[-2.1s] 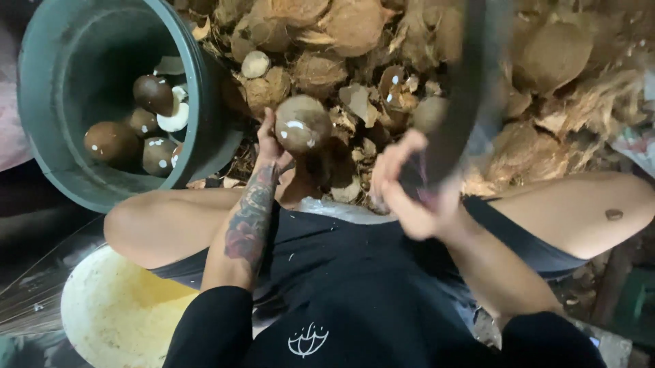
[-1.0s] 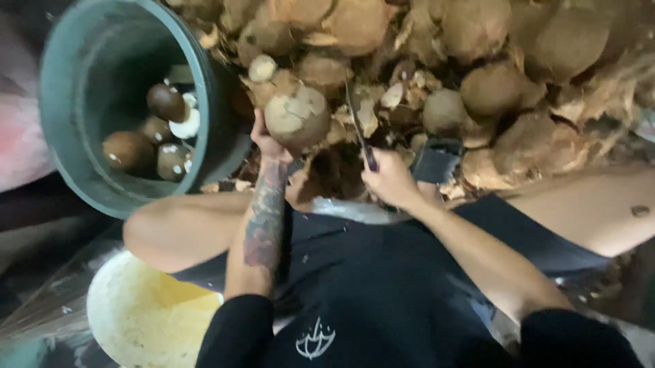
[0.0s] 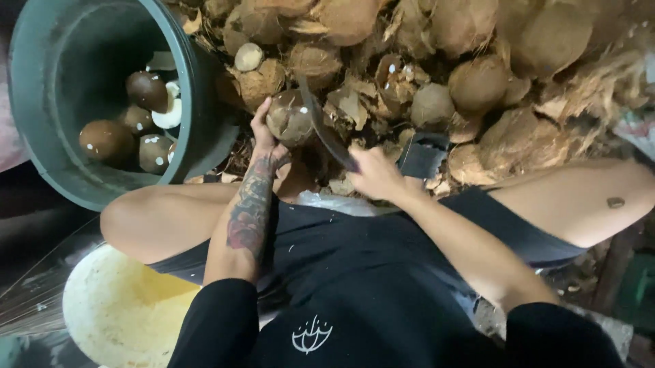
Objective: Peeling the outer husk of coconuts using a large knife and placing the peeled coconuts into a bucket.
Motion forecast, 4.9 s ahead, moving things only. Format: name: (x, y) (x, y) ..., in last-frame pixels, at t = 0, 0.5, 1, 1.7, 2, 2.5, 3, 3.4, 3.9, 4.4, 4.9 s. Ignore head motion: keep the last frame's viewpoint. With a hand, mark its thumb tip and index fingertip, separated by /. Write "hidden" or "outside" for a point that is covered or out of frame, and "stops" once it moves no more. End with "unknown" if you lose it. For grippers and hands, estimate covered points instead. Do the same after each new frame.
large curved knife: (322, 131) (353, 118) (338, 133) (529, 247) (335, 131) (473, 121) (328, 137) (446, 123) (335, 124) (357, 150) (350, 143)
smooth brown coconut: (293, 118) (307, 108) (300, 115) (299, 108) (298, 106) (288, 110) (295, 111) (288, 103) (303, 114) (292, 112) (287, 108)
left hand: (268, 100)/(285, 99) (269, 95)/(292, 87) (272, 92)/(291, 91) (275, 99)/(287, 93) (270, 106)/(281, 92) (255, 87)/(282, 89) (262, 85)/(286, 89) (249, 90)/(283, 89) (273, 89)/(300, 92) (262, 95)/(284, 88) (255, 90)/(280, 84)
right hand: (351, 178)/(353, 170) (337, 152)/(345, 155) (358, 179)/(360, 181) (378, 191)/(382, 198) (345, 182)/(347, 185) (371, 173)/(385, 180) (358, 176)/(361, 177) (361, 193)/(372, 199) (354, 171)/(357, 167) (356, 176)/(358, 181) (352, 174)/(355, 180)

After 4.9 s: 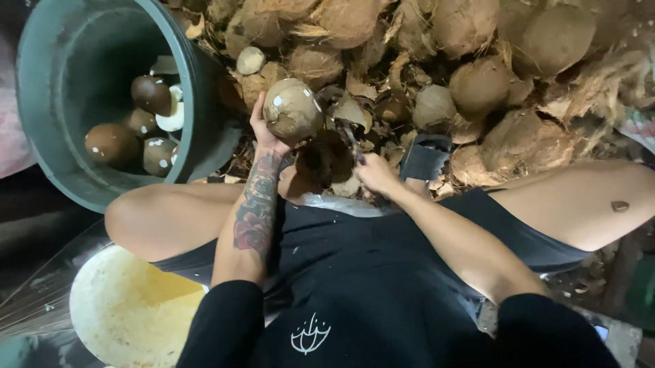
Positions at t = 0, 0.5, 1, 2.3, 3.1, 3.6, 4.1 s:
large curved knife: (353, 146) (341, 135) hidden hidden (325, 139) (338, 139) (407, 83)
smooth brown coconut: (292, 110) (284, 108) (259, 92) (179, 141) (169, 113) stops
left hand: (261, 92)/(286, 87) (261, 89)/(275, 90) (227, 70)/(243, 65) (154, 182)/(144, 179) (199, 88)/(198, 83) (259, 100)/(245, 113) (254, 66)/(253, 96)
right hand: (355, 177)/(357, 182) (368, 155)/(371, 141) (265, 139)/(246, 57) (183, 143)/(167, 136) (354, 149)/(359, 141) (369, 148)/(369, 135) (415, 130)/(411, 121)

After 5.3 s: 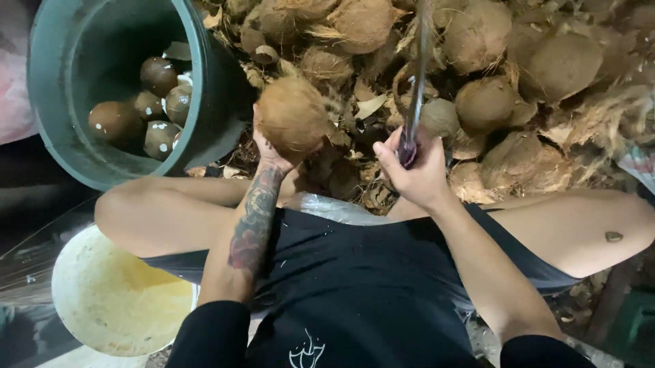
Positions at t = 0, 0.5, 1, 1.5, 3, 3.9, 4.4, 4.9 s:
large curved knife: (417, 92) (407, 97) (406, 95) (377, 115) (472, 184) (342, 146) (356, 139) (355, 163)
hairy brown coconut: (292, 118) (308, 133) (316, 130) (327, 108) (299, 118) (299, 116) (294, 107) (290, 117)
left hand: (263, 108)/(288, 104) (264, 111)/(289, 103) (273, 110)/(296, 99) (286, 104)/(307, 91) (265, 108)/(290, 101) (267, 107)/(288, 99) (252, 100)/(282, 91) (249, 106)/(278, 94)
right hand: (375, 146)/(389, 154) (348, 122)/(369, 132) (356, 115)/(378, 115) (364, 118)/(364, 127) (361, 206)/(367, 207) (357, 195)/(363, 192) (370, 184)/(374, 188) (353, 193)/(352, 193)

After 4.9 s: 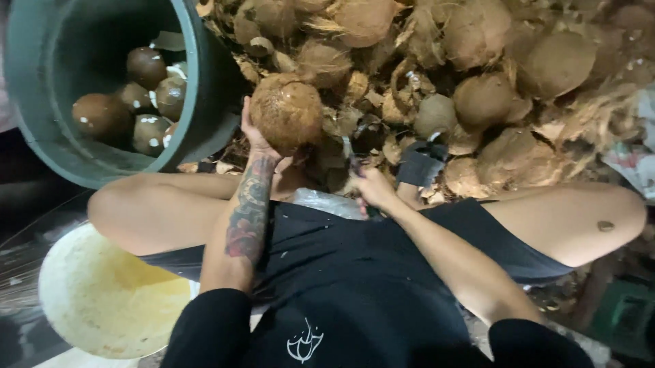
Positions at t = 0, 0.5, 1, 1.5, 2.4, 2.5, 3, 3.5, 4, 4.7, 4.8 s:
large curved knife: (352, 158) (337, 144) (343, 120) (354, 155) (338, 140) (370, 154) (334, 139) (413, 166) (523, 235) (358, 150) (346, 150)
left hand: (244, 100)/(274, 88) (259, 101)/(282, 96) (253, 106)/(276, 97) (260, 106)/(278, 93) (258, 105)/(282, 98) (247, 99)/(277, 88) (259, 101)/(282, 94) (261, 105)/(280, 99) (258, 106)/(276, 98) (274, 107)/(265, 89) (267, 106)/(259, 86)
right hand: (351, 189)/(350, 188) (349, 183)/(361, 185) (352, 177)/(355, 180) (348, 217)/(355, 224) (353, 181)/(362, 184) (367, 180)/(367, 184) (356, 178)/(364, 184) (363, 179)/(355, 176) (376, 172)/(381, 176) (342, 171)/(350, 152) (349, 186)/(351, 194)

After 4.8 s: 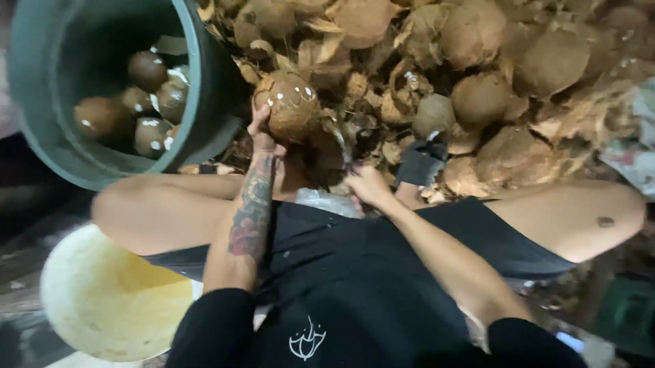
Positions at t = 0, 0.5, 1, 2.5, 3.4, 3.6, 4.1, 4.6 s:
large curved knife: (345, 151) (327, 140) (473, 235) (347, 138) (446, 118) (415, 173) (461, 248) (428, 127)
hairy brown coconut: (287, 106) (284, 114) (289, 125) (301, 127) (298, 112) (299, 113) (296, 116) (298, 124)
left hand: (266, 108)/(259, 89) (247, 107)/(269, 99) (250, 112)/(275, 108) (265, 115)/(287, 107) (265, 102)/(284, 100) (273, 107)/(285, 101) (270, 116)/(279, 108) (264, 107)/(288, 105)
right hand: (348, 186)/(350, 195) (351, 185)/(359, 186) (370, 176)/(370, 177) (356, 195)/(360, 194) (380, 174)/(383, 184) (355, 174)/(357, 178) (366, 191)/(370, 200) (373, 182)/(380, 188)

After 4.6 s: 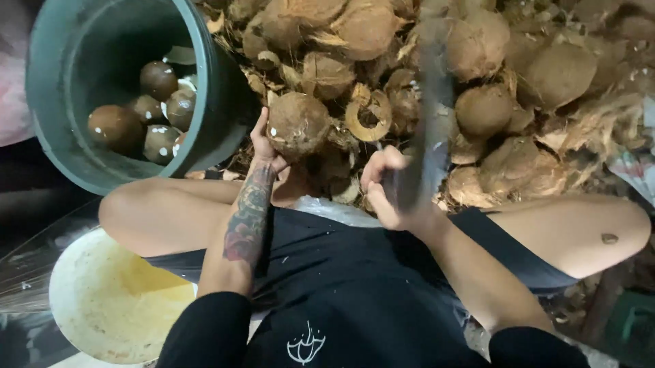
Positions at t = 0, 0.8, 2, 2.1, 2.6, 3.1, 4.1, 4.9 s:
large curved knife: (425, 128) (335, 144) (364, 129) (383, 112) (346, 155) (361, 102) (273, 165) hidden
hairy brown coconut: (298, 125) (299, 127) (289, 120) (293, 117) (299, 119) (262, 104) (160, 73) (167, 90)
left hand: (264, 108)/(288, 106) (272, 105)/(292, 108) (244, 111)/(272, 98) (255, 105)/(277, 99) (264, 113)/(284, 106) (217, 105)/(242, 88) (106, 78)/(134, 46) (115, 176)/(88, 176)
right hand: (370, 182)/(376, 188) (359, 182)/(361, 184) (372, 179)/(374, 179) (371, 172)/(373, 183) (345, 189)/(347, 188) (355, 156)/(358, 148) (148, 107)/(147, 17) (175, 107)/(152, 75)

